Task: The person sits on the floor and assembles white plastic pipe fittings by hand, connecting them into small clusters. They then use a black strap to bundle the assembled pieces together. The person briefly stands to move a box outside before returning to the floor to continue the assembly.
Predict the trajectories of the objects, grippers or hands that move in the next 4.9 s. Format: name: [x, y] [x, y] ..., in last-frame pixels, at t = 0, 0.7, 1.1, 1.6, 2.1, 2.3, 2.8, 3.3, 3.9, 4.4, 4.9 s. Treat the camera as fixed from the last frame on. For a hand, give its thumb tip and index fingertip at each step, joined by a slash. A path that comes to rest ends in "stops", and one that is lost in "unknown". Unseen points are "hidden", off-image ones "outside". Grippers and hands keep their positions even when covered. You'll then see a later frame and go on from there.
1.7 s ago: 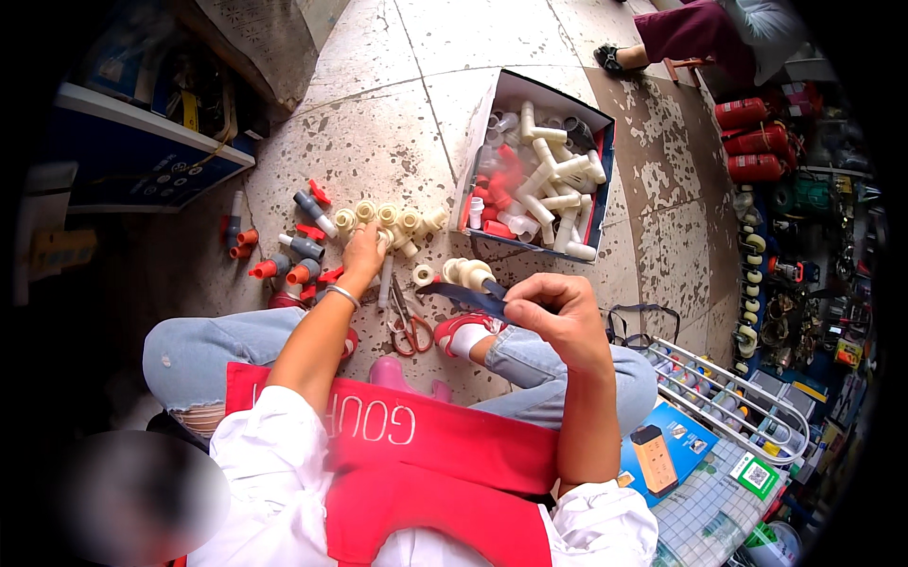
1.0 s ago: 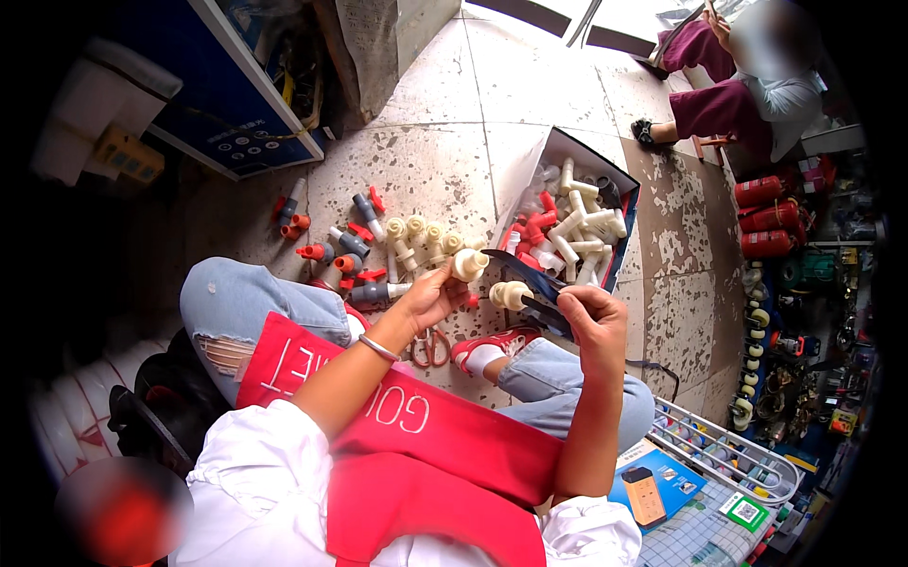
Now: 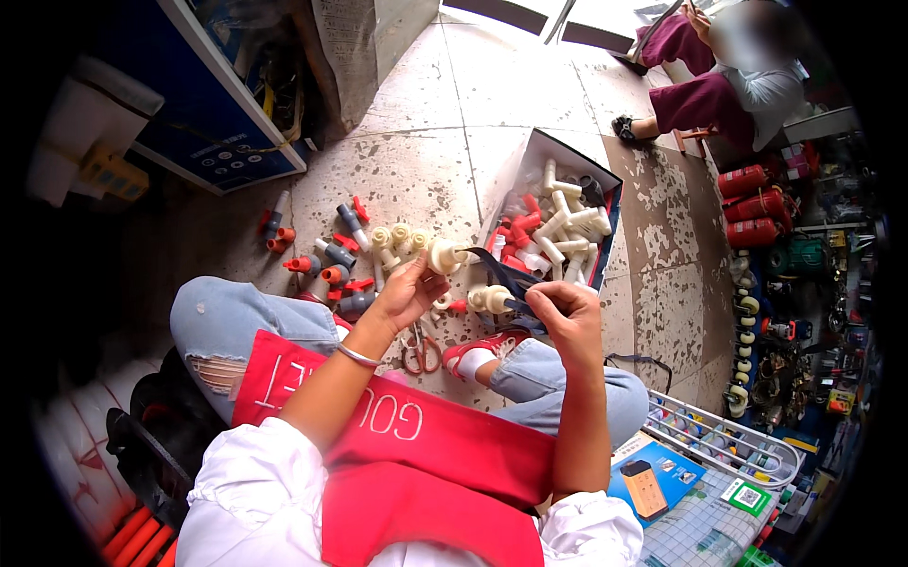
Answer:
black strap: [508, 276] [508, 280] [502, 276] [531, 283] [498, 231] [522, 270] [548, 278] [528, 285] [518, 282] [516, 284] [528, 297]
bunch of white pipe fittings: [491, 299] [491, 302] [474, 304] [486, 314] [498, 325] [527, 338] [513, 301] [504, 305] [511, 312] [494, 311] [496, 315]
white pipe fitting: [444, 257] [459, 268] [465, 271] [439, 265] hidden hidden hidden hidden hidden hidden hidden
white pipe fitting: hidden hidden hidden hidden [412, 266] [412, 266] [422, 273] [429, 281] [460, 279] [462, 278] [496, 293]
left hand: [420, 250]/[440, 255] [433, 251]/[451, 247] [436, 251]/[448, 249] [434, 263]/[442, 248] [503, 174]/[529, 181] [440, 206]/[446, 203] [413, 278]/[422, 257] [412, 284]/[414, 277] [441, 281]/[450, 276] [439, 277]/[451, 267] [458, 281]/[463, 276]
right hand: [531, 296]/[527, 295] [515, 291]/[512, 292] [498, 294]/[501, 287] [564, 291]/[580, 278] [511, 301]/[498, 301] [543, 312]/[532, 310] [565, 303]/[559, 293] [548, 302]/[543, 302] [541, 303]/[535, 303] [532, 304]/[529, 304] [542, 303]/[546, 298]

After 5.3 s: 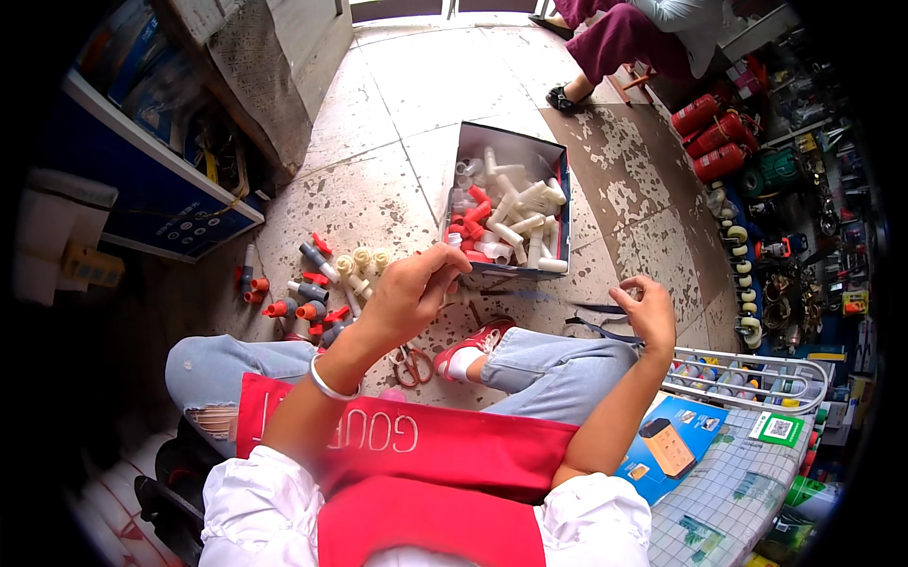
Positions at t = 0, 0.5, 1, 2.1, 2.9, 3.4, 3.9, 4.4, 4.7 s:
black strap: [546, 298] [568, 312] [530, 313] [542, 299] [521, 264] [518, 279] [491, 272] [481, 276] [475, 290]
white pipe fitting: [434, 300] [422, 309] [413, 316] hidden hidden hidden hidden hidden hidden
white pipe fitting: [391, 288] [391, 288] [391, 288] [391, 288] [391, 288] [391, 288] [390, 297] [426, 270] [443, 287]
left hand: [452, 277]/[463, 269] [617, 240]/[640, 238] [423, 332]/[412, 316] [437, 330]/[436, 329] [479, 274]/[485, 267] [507, 298]/[506, 286] [383, 297]/[389, 285] [422, 292]/[430, 264] [440, 309]/[445, 271]
right hand: [611, 293]/[624, 285] [569, 290]/[551, 285] [571, 269]/[560, 282] [581, 279]/[587, 278] [686, 285]/[686, 303] [545, 251]/[526, 262] [504, 279]/[507, 284] [492, 284]/[497, 285] [484, 292]/[486, 293]

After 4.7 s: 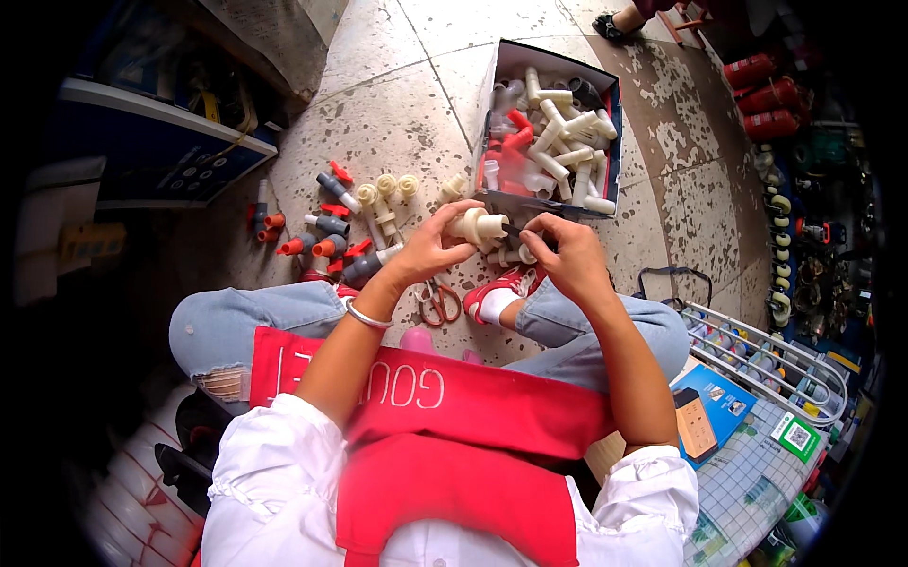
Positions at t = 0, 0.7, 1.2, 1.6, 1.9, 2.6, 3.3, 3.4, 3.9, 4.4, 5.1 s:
black strap: [516, 231] [535, 231] [534, 213] [574, 199] [592, 275] [551, 212] [533, 231] [538, 231] [534, 216] [543, 236] [546, 223]
bunch of white pipe fittings: [511, 254] [508, 255] [497, 256] [507, 245] [518, 232] [555, 219] [537, 231] [528, 235] [516, 227] stops
white pipe fitting: [480, 227] [494, 228] [513, 250] [510, 253] [550, 241] hidden hidden hidden hidden hidden hidden
white pipe fitting: [409, 189] [409, 189] [409, 189] [408, 186] [408, 183] [452, 185] [490, 212] [495, 214] [490, 198] [510, 204] [512, 203]
left hand: [474, 250]/[481, 206] [456, 218]/[467, 214] [505, 234]/[499, 228] [551, 148]/[553, 148] [410, 184]/[409, 171] [433, 183]/[447, 177] [465, 205]/[468, 186] [469, 205]/[469, 187] [465, 197]/[462, 180] [471, 195]/[483, 179] [486, 210]/[478, 184]
right hand: [528, 235]/[530, 235] [531, 235]/[519, 219] [563, 232]/[567, 200] [583, 229]/[562, 235] [637, 294]/[624, 288] [581, 219]/[574, 220] [548, 225]/[549, 228] [549, 225]/[551, 226] [548, 218]/[546, 214] [543, 227]/[543, 224] [554, 224]/[555, 212]

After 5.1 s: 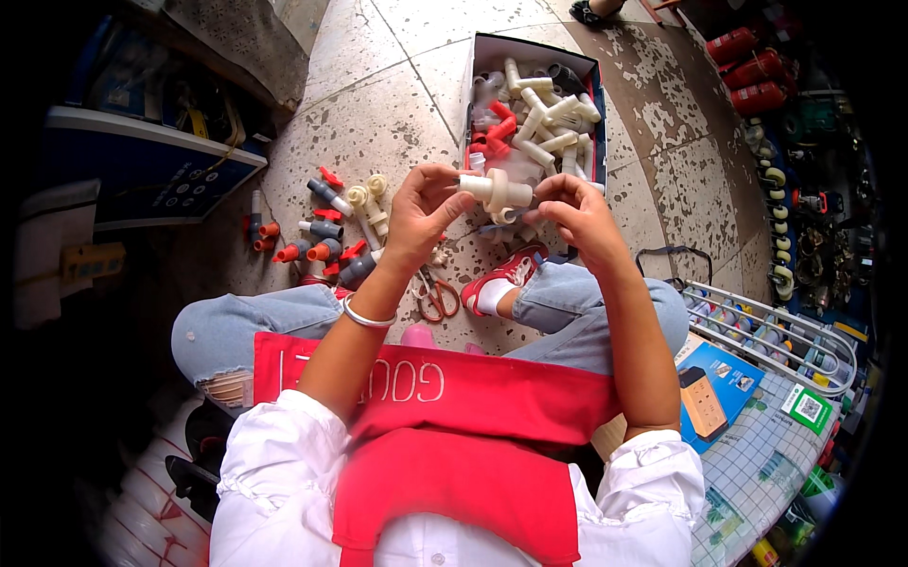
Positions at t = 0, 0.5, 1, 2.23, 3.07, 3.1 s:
black strap: [531, 207] [518, 193] [465, 153] [498, 195] stops
bunch of white pipe fittings: [504, 215] [505, 217] [506, 219] [487, 207] [502, 238] [502, 238]
white pipe fitting: [495, 190] [472, 204] hidden [507, 211] [522, 232] [522, 232]
white pipe fitting: [445, 181] [445, 181] [445, 181] [454, 190] [443, 205] [443, 205]
left hand: [469, 199]/[459, 174] [466, 189]/[459, 185] [373, 84]/[391, 83] [454, 204]/[448, 177] [449, 219]/[437, 193] [448, 218]/[436, 193]
right hand: [538, 207]/[540, 196] [557, 201]/[561, 186] [522, 223]/[512, 229] [536, 202]/[532, 208] [545, 201]/[539, 208] [545, 200]/[540, 207]

